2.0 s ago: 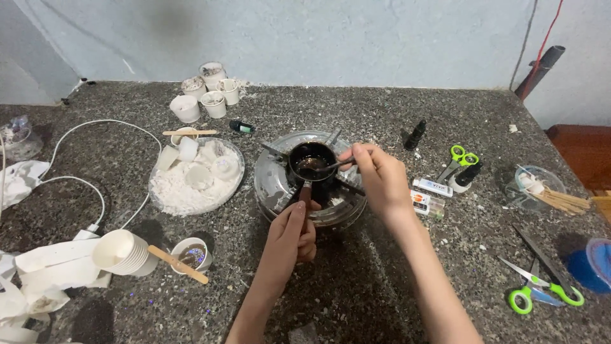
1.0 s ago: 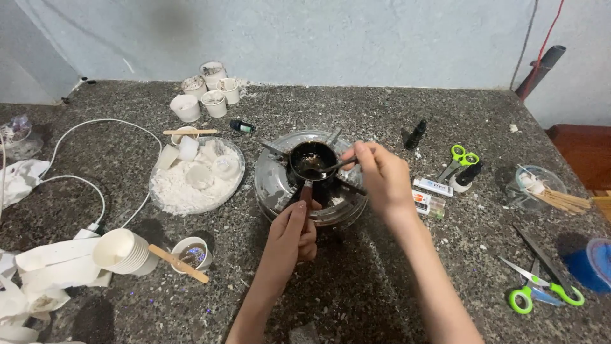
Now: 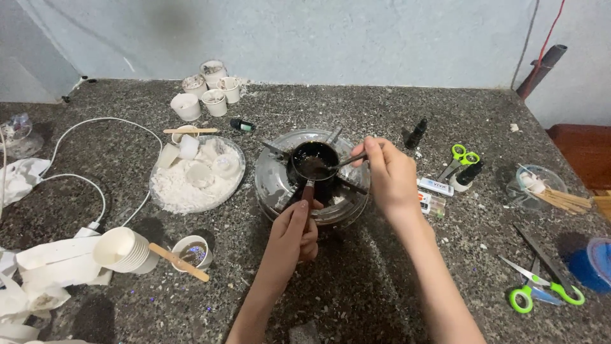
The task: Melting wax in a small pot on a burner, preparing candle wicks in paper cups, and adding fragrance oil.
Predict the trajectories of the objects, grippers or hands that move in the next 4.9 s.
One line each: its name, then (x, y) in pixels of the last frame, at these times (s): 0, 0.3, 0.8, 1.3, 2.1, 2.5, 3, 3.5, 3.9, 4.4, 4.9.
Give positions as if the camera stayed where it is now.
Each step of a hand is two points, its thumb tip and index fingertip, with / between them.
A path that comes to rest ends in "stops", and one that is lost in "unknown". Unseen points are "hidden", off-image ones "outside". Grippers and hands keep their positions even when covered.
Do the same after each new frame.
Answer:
right hand: (369, 139)/(351, 152) (356, 147)/(339, 154) (355, 147)/(339, 156) (356, 146)/(340, 157) (375, 136)/(358, 143) (377, 137)/(360, 145) (374, 141)/(359, 152) (362, 145)/(346, 167) (365, 142)/(347, 160) (367, 140)/(349, 151) (367, 138)/(348, 152)

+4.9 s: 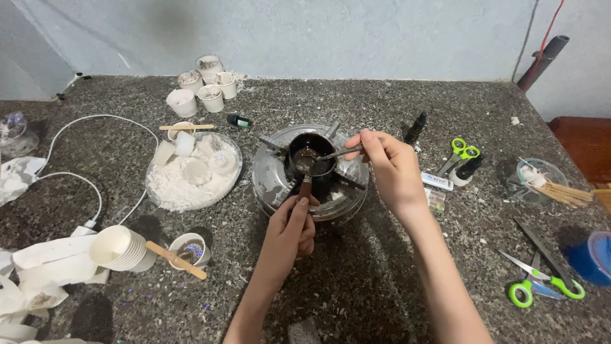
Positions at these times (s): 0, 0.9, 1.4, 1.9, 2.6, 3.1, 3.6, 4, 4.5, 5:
metal stirring spoon: (336, 154) (338, 146) (325, 158) (331, 162) (325, 156) (325, 159) (335, 159) (342, 157) (340, 159) (337, 160)
right hand: (364, 132)/(346, 147) (357, 136)/(341, 142) (344, 145)/(329, 150) (348, 146)/(333, 155) (339, 150)/(326, 149) (342, 147)/(329, 151) (353, 141)/(339, 155) (363, 137)/(346, 148) (361, 139)/(344, 155) (354, 143)/(340, 155)

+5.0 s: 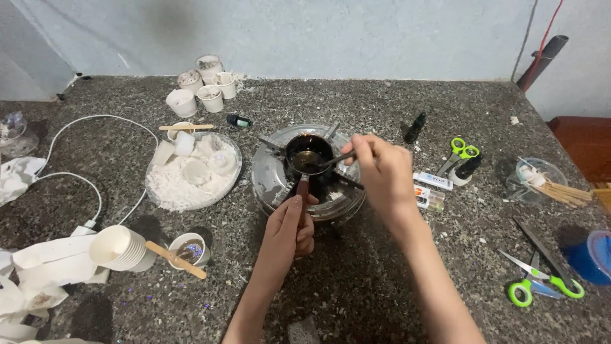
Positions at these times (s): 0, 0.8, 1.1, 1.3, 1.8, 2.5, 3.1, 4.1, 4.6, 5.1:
right hand: (354, 142)/(340, 154) (362, 136)/(346, 145) (346, 143)/(333, 142) (364, 133)/(348, 149) (356, 138)/(341, 149) (344, 145)/(334, 143) (360, 137)/(343, 145) (360, 137)/(344, 152) (352, 141)/(337, 158) (348, 141)/(335, 159)

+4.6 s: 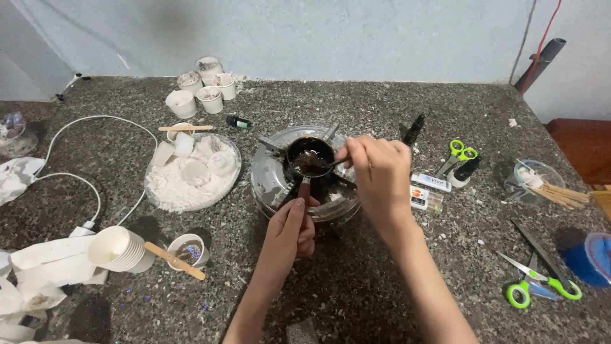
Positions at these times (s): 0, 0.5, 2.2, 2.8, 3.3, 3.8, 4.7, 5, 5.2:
small black pot with wooden handle: (310, 160) (308, 159) (383, 219) stops
metal stirring spoon: (333, 163) (330, 165) (388, 228) stops
empty white paper cup: (110, 246) (110, 246) (110, 246) (110, 246) (98, 249) (197, 254) (309, 275) stops
left hand: (301, 199)/(324, 208) (299, 198)/(321, 207) (384, 258)/(386, 259) (121, 259)/(105, 256) (127, 250)/(115, 261) (229, 271)/(192, 254) (325, 292)/(314, 281) (321, 291)/(314, 289) (323, 293)/(317, 290)
right hand: (352, 142)/(337, 159) (348, 142)/(334, 160) (399, 320)/(392, 330) unknown

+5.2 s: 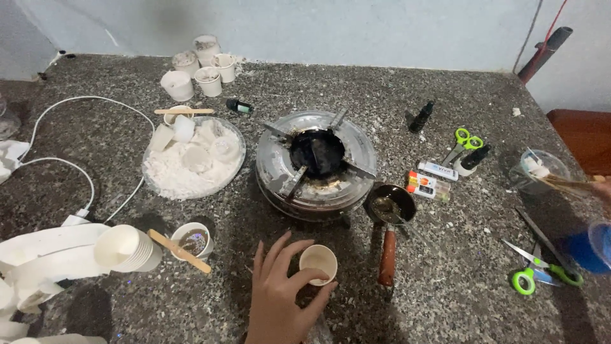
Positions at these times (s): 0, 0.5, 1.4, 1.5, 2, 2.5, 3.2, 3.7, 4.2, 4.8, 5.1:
empty white paper cup: (318, 265) (320, 264) (330, 281) (332, 282) (324, 276) stops
wooden popsicle stick: hidden hidden (341, 270) (332, 277) (321, 263) (336, 262) (337, 248) (315, 271) stops
left hand: (333, 283)/(327, 281) (333, 281)/(329, 282) (343, 294)/(340, 294) (346, 296)/(341, 299) (327, 278)/(323, 274) (333, 295)/(335, 286) (328, 278)/(327, 274) (323, 281)/(323, 272) (327, 281)/(327, 274) stops

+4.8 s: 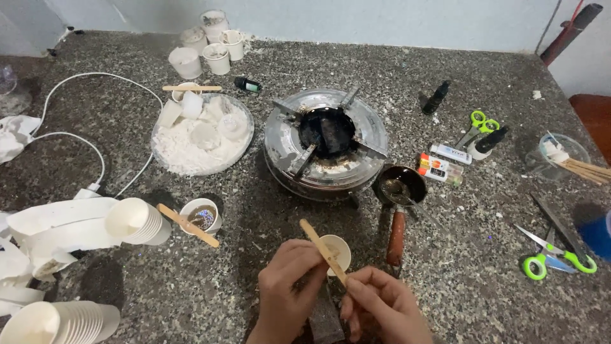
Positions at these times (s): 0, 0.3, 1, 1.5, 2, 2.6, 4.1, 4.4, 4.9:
wooden popsicle stick: (325, 252) (326, 252) (325, 250) (328, 248) (329, 247) (331, 248) (327, 246) (327, 245) (332, 242)
thin white candle wick: hidden hidden hidden (323, 257) (331, 252) (335, 254) (347, 246) (349, 246) (350, 242)

